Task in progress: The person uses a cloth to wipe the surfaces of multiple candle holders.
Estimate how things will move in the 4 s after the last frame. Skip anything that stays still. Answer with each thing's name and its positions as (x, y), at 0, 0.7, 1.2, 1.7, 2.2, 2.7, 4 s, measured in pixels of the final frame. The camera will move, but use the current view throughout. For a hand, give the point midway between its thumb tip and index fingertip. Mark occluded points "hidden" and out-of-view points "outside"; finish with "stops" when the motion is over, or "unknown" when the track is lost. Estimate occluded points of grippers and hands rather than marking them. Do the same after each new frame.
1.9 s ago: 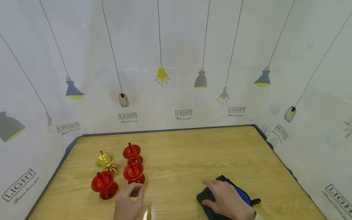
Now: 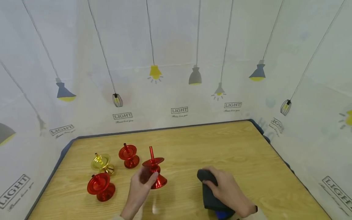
red metallic candle holder: (155, 170) (164, 172) (165, 173) (168, 181) (169, 190) (172, 176) (175, 176)
dark gray and blue cloth: (213, 193) (186, 174) (185, 179) (185, 189) (185, 192) (186, 185) (187, 185)
left hand: (158, 165) (168, 169) (167, 173) (171, 180) (171, 181) (173, 175) (174, 175)
right hand: (201, 173) (184, 149) (183, 158) (181, 167) (182, 170) (186, 162) (188, 161)

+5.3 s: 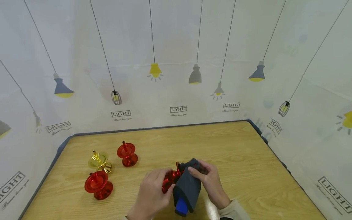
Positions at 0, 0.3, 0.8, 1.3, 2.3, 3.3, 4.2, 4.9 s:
red metallic candle holder: (174, 175) (174, 176) (173, 183) (173, 177) (169, 175) (171, 180) stops
right hand: (188, 163) (188, 163) (186, 166) (188, 163) (194, 161) (182, 169) stops

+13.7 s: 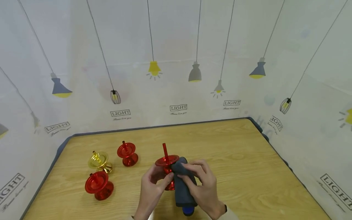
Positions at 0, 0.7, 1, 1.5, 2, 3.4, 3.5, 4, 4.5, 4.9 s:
left hand: (171, 164) (175, 168) (172, 168) (174, 168) (172, 168) (175, 170) (176, 171) (170, 169) (173, 168) (179, 168)

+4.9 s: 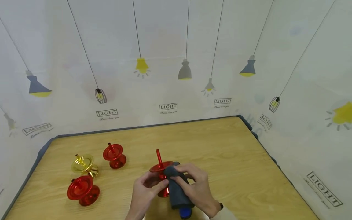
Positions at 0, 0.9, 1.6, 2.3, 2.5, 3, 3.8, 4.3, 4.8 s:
red metallic candle holder: (163, 175) (159, 176) (153, 180) (157, 178) (156, 179) (157, 179) stops
dark gray and blue cloth: (179, 189) (175, 193) (170, 195) (170, 197) (170, 197) (173, 195) stops
left hand: (167, 170) (162, 173) (156, 173) (160, 174) (159, 173) (158, 172) (158, 172) stops
right hand: (173, 171) (170, 173) (167, 173) (167, 176) (167, 176) (170, 172) stops

